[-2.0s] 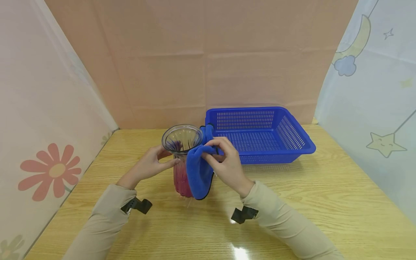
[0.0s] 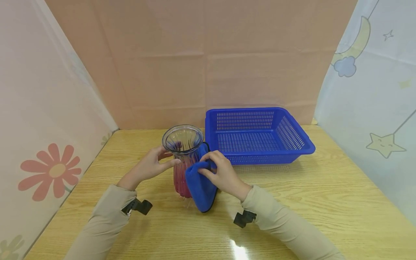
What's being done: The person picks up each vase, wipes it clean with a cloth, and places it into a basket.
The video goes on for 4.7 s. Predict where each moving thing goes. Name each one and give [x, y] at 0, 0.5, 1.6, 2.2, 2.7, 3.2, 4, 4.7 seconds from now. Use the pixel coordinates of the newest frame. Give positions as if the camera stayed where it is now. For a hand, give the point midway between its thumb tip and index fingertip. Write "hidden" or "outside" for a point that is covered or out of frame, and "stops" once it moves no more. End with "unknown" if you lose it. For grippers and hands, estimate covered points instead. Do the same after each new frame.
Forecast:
blue cloth: [202, 183] [201, 182] [201, 170] [199, 171] [198, 175] [199, 179] [202, 185] [199, 176]
right hand: [202, 170] [202, 167] [205, 154] [203, 155] [199, 160] [199, 163] [202, 170] [200, 160]

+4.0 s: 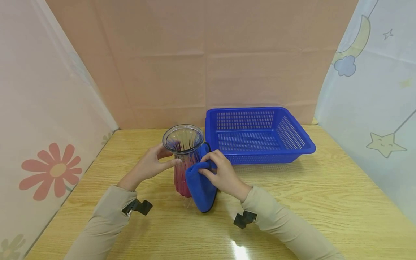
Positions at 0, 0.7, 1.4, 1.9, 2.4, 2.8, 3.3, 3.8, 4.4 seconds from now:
blue cloth: [203, 184] [200, 175] [201, 170] [202, 168] [200, 169] [200, 171] [199, 174] [201, 178] [203, 183]
right hand: [203, 170] [201, 159] [205, 155] [207, 153] [205, 154] [203, 155] [200, 159] [201, 163] [203, 168]

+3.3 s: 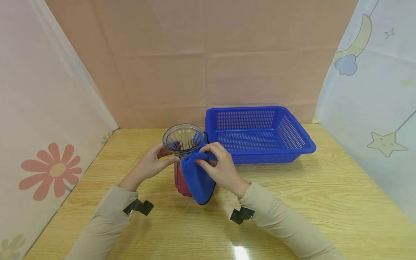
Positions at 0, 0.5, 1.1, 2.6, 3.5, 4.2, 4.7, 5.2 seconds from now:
blue cloth: [199, 174] [201, 178] [203, 183] [204, 184] [201, 170] [200, 172] [199, 175] [201, 180]
right hand: [200, 159] [201, 163] [203, 168] [204, 169] [206, 154] [203, 156] [200, 160] [201, 165]

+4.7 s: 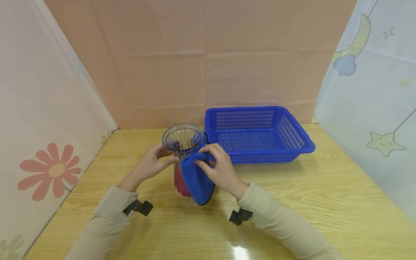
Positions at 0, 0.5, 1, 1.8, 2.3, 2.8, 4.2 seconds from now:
blue cloth: [198, 175] [200, 179] [203, 184] [204, 186] [200, 177] [200, 170] [199, 172]
right hand: [199, 159] [200, 165] [203, 169] [204, 170] [201, 162] [205, 154] [201, 156]

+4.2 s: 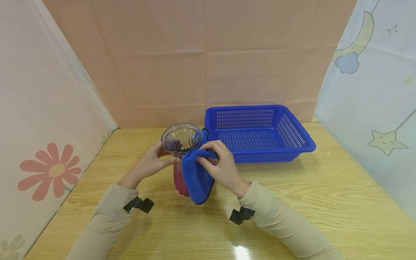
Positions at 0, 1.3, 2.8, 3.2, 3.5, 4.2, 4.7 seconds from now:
blue cloth: [198, 172] [201, 183] [197, 175] [199, 167] [199, 166] [198, 170] [197, 174]
right hand: [201, 156] [201, 169] [200, 160] [205, 151] [205, 150] [201, 154] [197, 159]

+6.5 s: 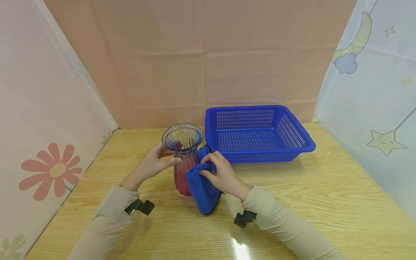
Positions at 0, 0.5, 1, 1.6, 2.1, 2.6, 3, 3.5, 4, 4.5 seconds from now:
blue cloth: [204, 186] [202, 182] [198, 174] [199, 170] [199, 168] [198, 174] [199, 180] [202, 184] [204, 186] [207, 188]
right hand: [204, 171] [202, 168] [199, 159] [204, 154] [205, 152] [198, 159] [200, 165] [202, 170] [203, 172] [205, 174]

